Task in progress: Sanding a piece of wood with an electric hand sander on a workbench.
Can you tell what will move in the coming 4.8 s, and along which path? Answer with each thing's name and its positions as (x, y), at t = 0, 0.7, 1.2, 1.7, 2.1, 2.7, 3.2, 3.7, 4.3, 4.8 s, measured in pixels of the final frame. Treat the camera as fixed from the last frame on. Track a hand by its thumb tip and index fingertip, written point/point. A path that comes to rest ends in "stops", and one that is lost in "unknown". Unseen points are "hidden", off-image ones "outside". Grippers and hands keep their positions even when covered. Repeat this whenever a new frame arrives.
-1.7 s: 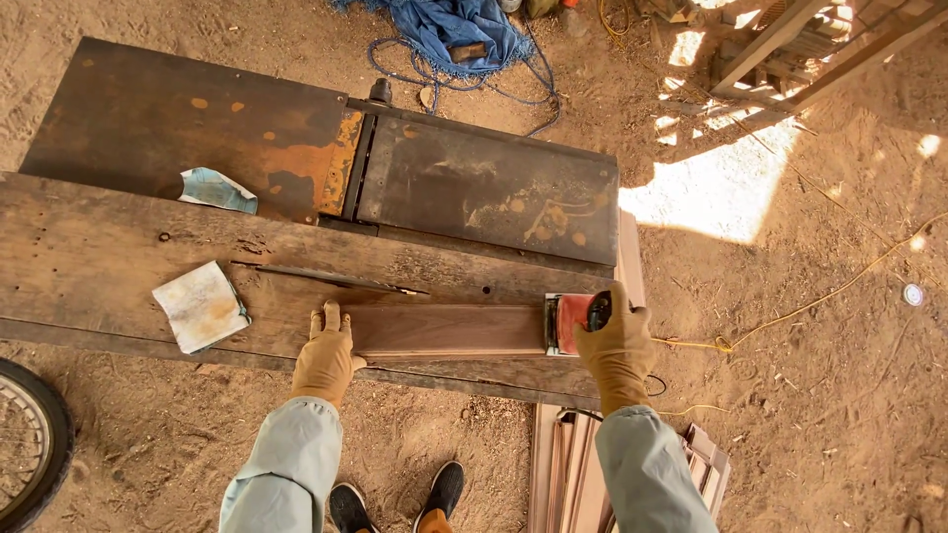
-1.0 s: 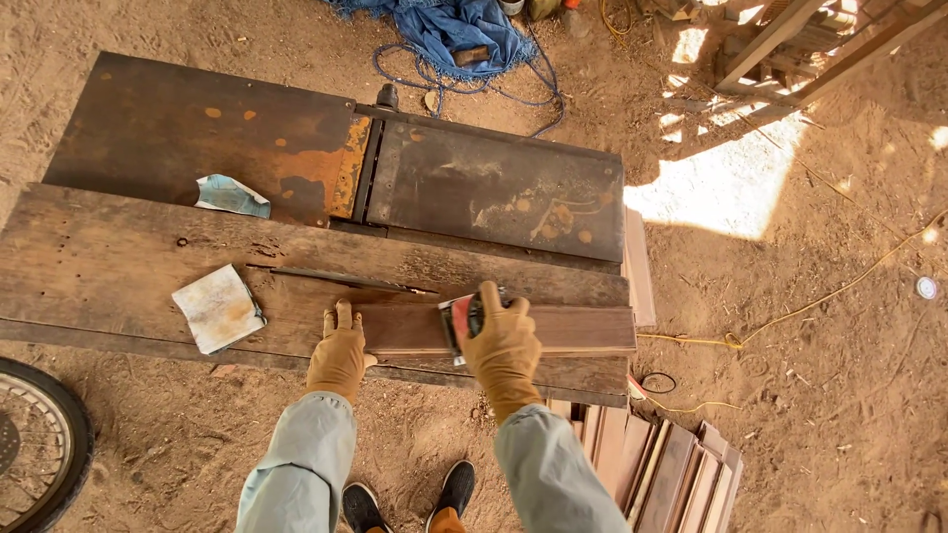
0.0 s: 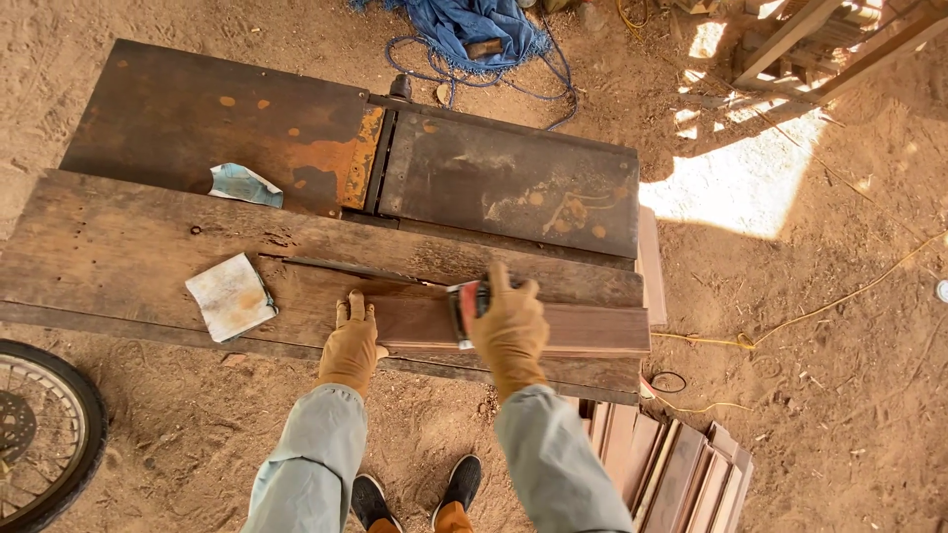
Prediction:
red electric hand sander: (472, 311) (550, 311) (649, 316) (626, 316) (536, 318) (410, 321) (548, 318) (656, 317) (623, 320) (490, 322)
right hand: (470, 288)/(498, 278) (552, 297)/(578, 284) (654, 314)/(683, 280) (627, 318)/(663, 279) (542, 316)/(566, 281) (407, 305)/(436, 292) (551, 303)/(579, 286) (662, 317)/(690, 287) (625, 322)/(657, 288) (497, 320)/(522, 290)

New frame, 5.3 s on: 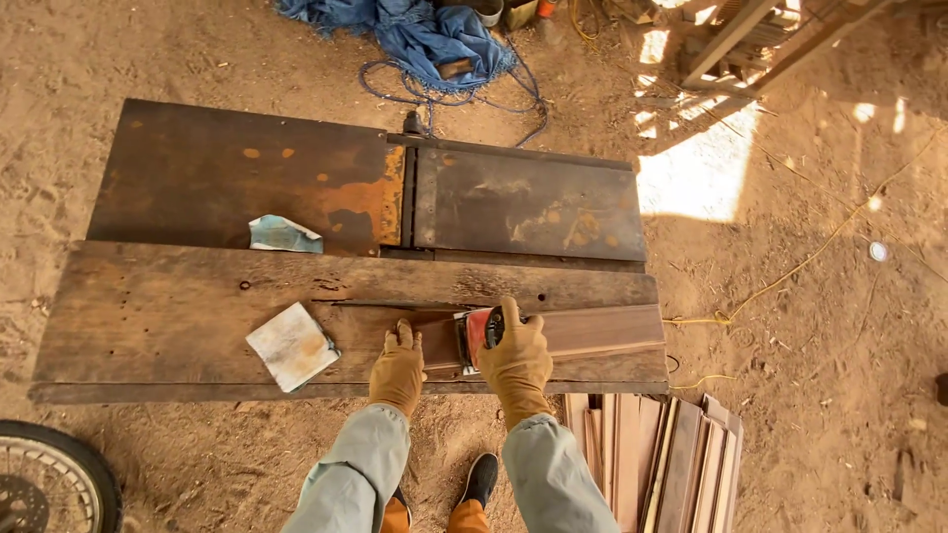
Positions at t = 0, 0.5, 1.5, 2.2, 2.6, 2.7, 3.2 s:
red electric hand sander: (478, 338) (617, 330) (551, 340) (531, 332) (638, 327) (655, 328) (679, 328)
right hand: (482, 333)/(503, 304) (622, 330)/(647, 302) (552, 343)/(571, 309) (525, 314)/(548, 303) (643, 327)/(665, 297) (658, 328)/(681, 299) (682, 331)/(707, 304)

